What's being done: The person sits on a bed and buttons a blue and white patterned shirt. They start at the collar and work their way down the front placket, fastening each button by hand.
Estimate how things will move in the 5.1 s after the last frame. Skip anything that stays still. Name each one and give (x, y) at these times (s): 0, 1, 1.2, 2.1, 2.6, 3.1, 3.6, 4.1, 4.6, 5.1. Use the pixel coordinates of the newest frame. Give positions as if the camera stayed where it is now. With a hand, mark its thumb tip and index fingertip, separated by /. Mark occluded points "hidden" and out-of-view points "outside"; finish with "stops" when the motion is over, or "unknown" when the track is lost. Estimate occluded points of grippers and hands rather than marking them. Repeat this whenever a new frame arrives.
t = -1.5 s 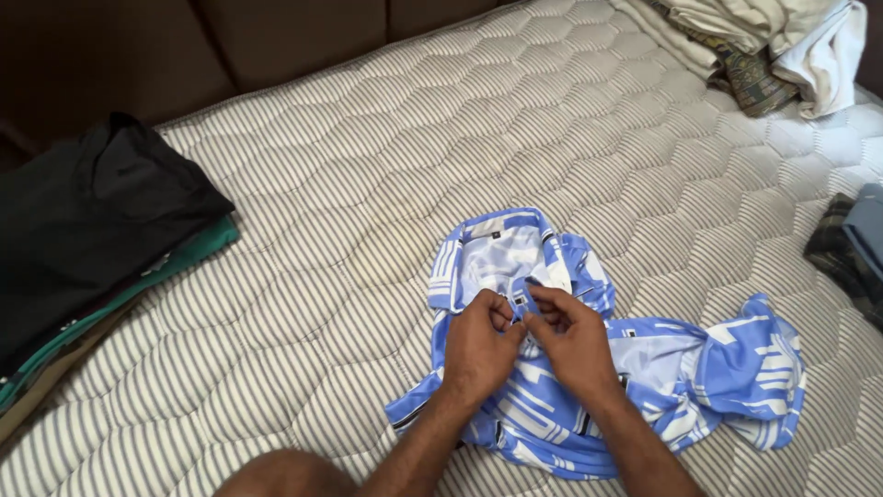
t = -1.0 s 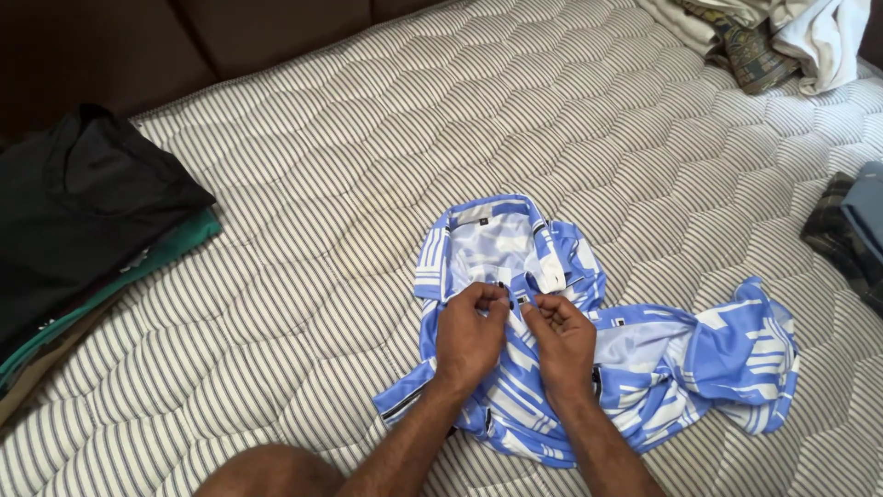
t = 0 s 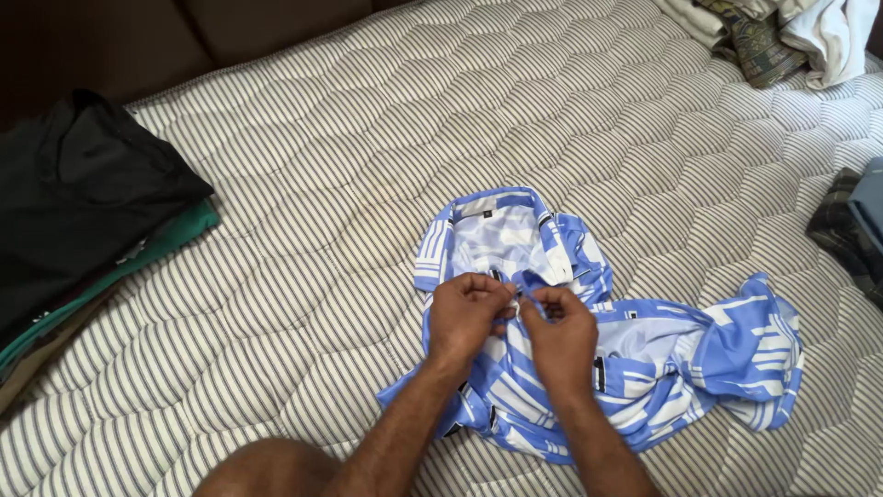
left hand: (511, 289)/(505, 294) (512, 302)/(508, 308) (514, 303)/(506, 310) (523, 300)/(523, 309) (526, 302)/(518, 307) (512, 300)/(502, 305) (515, 307)/(507, 310) (516, 302)/(505, 311) (515, 309)/(509, 318) (513, 309)/(509, 320)

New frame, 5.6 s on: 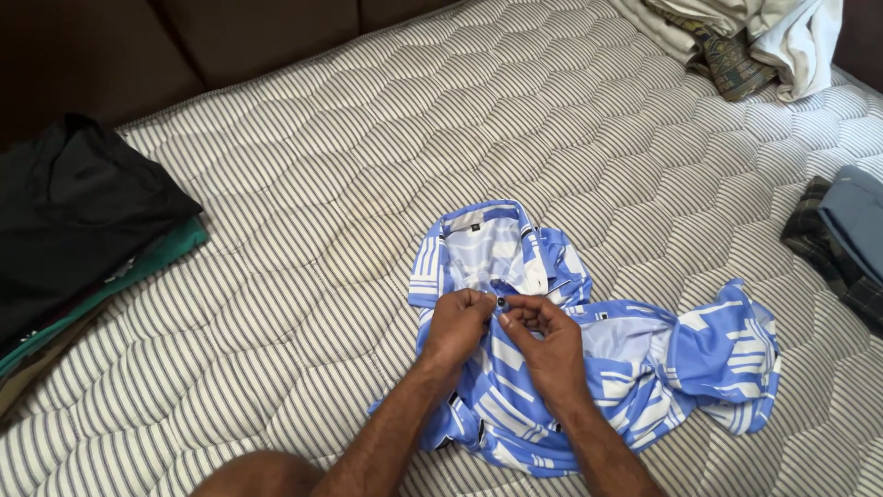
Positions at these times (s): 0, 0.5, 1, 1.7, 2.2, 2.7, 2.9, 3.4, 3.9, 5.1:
blue and white patterned shirt: (589, 348) (547, 358) (566, 345) (563, 353) (556, 350) (557, 354) (555, 353) (526, 352) (524, 354) (535, 353)
left hand: (492, 298)/(494, 312) (496, 287)/(498, 304) (496, 287)/(462, 257) (510, 320)/(499, 297) (483, 324)/(483, 287) (480, 293)/(467, 274) (516, 307)/(499, 318) (503, 310)/(490, 311) (502, 308)/(498, 311) (497, 305)/(497, 307)
right hand: (502, 322)/(503, 300) (522, 295)/(514, 294) (541, 272)/(543, 270) (549, 277)/(554, 275) (524, 303)/(518, 305) (521, 299)/(517, 298) (520, 302)/(520, 299) (527, 295)/(537, 286) (517, 305)/(524, 297) (515, 310)/(511, 293)

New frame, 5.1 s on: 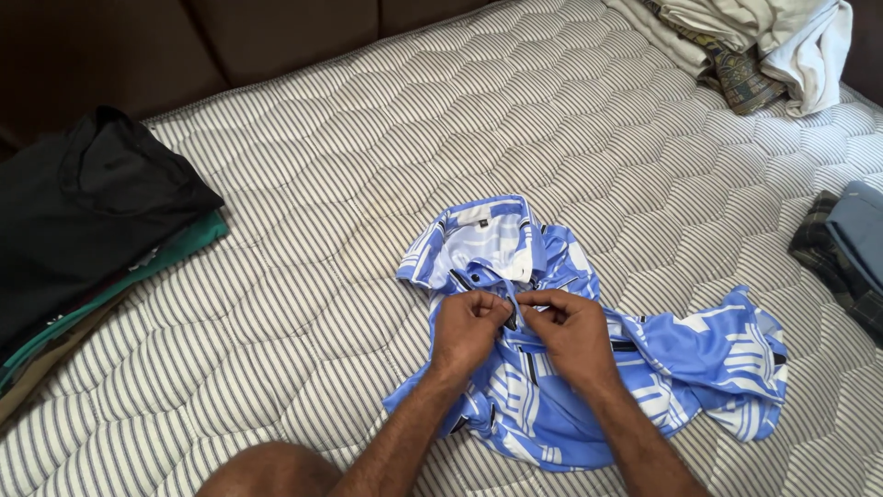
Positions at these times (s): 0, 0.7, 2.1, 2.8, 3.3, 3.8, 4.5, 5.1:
blue and white patterned shirt: (544, 358) (537, 363) (545, 355) (547, 347) (503, 289) (511, 301) (505, 307) (512, 299)
left hand: (507, 309)/(508, 310) (508, 313)/(509, 319) (506, 287)/(503, 297) (505, 306)/(486, 259) (434, 240)/(448, 206) (495, 292)/(474, 293) (495, 289)/(481, 282) (508, 291)/(494, 292)
right hand: (526, 314)/(521, 298) (515, 317)/(518, 305) (522, 303)/(518, 291) (543, 333)/(556, 315) (518, 287)/(533, 269) (519, 293)/(523, 291) (509, 280)/(517, 272) (513, 291)/(521, 288)

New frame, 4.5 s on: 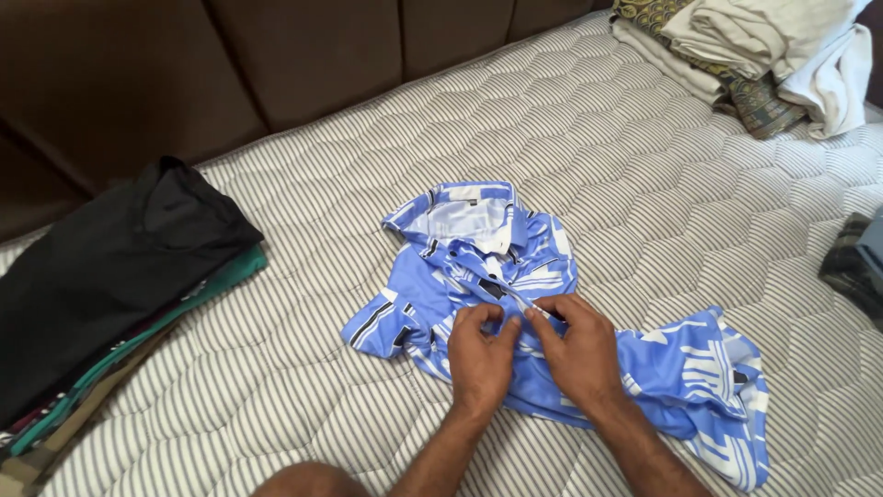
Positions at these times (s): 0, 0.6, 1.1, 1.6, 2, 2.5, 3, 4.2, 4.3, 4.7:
blue and white patterned shirt: (528, 340) (536, 331) (536, 339) (540, 341) (539, 341) (543, 340) (539, 344) (526, 331) (514, 323) (529, 316)
left hand: (518, 322)/(504, 315) (531, 323)/(518, 324) (523, 324)/(515, 328) (528, 325)/(517, 333) (528, 324)/(515, 329) (529, 320)/(522, 336) (537, 325)/(538, 343) (490, 290)/(484, 296) (473, 286)/(469, 280) (529, 327)/(509, 300)
right hand: (532, 314)/(539, 305) (537, 324)/(544, 320) (541, 330)/(541, 326) (539, 332)/(542, 324) (545, 336)/(541, 325) (553, 332)/(544, 317) (547, 338)/(544, 324) (548, 342)/(556, 342) (545, 351)/(545, 333) (552, 343)/(554, 354)

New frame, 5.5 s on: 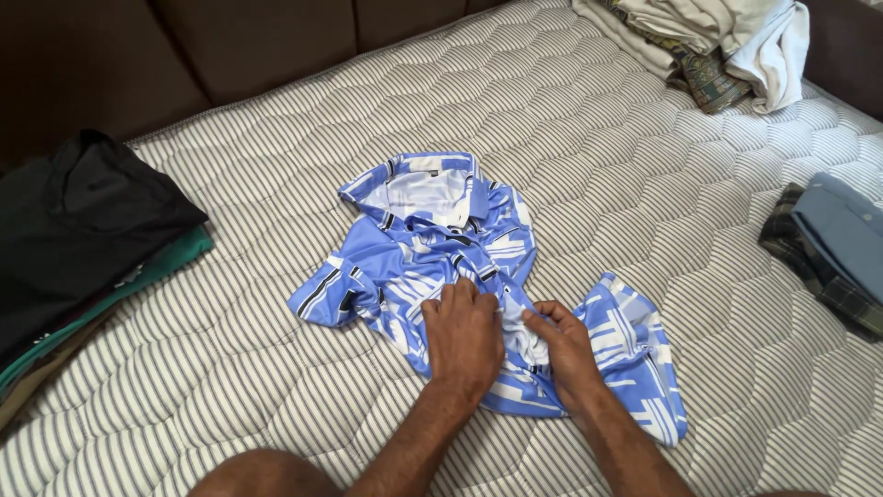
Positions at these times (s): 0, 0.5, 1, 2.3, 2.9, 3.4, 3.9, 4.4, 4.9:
left hand: (494, 321)/(493, 308) (498, 317)/(486, 291) (489, 305)/(483, 298) (497, 307)/(489, 315) (495, 307)/(486, 315) (500, 310)/(488, 318) stops
right hand: (526, 318)/(526, 315) (538, 322)/(535, 318) (542, 318)/(544, 306) (524, 309)/(527, 306) (511, 320)/(513, 310) (511, 331)/(518, 322) (514, 326)/(517, 321) (519, 330)/(519, 318) (533, 332)/(517, 313)

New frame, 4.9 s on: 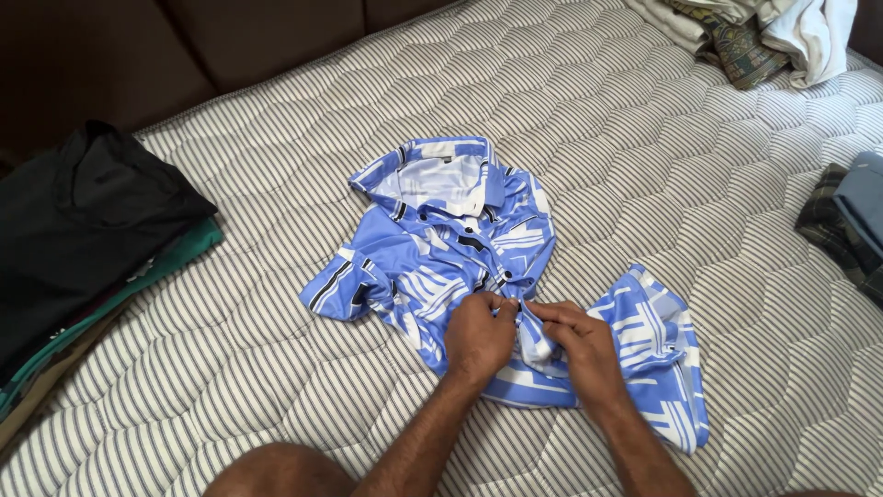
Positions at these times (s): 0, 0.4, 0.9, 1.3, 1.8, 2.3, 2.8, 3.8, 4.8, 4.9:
blue and white patterned shirt: (495, 276) (495, 278) (496, 278) (495, 279) (494, 279) (499, 282) (496, 279) (481, 230) (486, 261) (484, 260)
left hand: (513, 302)/(504, 314) (508, 301)/(503, 310) (512, 307)/(514, 321) (508, 303)/(508, 311) (507, 302)/(512, 311) (485, 275)/(484, 265) (519, 326)/(476, 268) (468, 233)/(459, 182) (500, 385)/(517, 342) (543, 371)/(548, 341)
right hand: (548, 325)/(532, 305) (523, 316)/(522, 304) (517, 316)/(517, 301) (517, 318)/(521, 299) (519, 308)/(516, 301) (541, 320)/(547, 309) (537, 316)/(552, 304) (517, 295)/(532, 282) (559, 350)/(556, 333) (560, 356)/(559, 340)

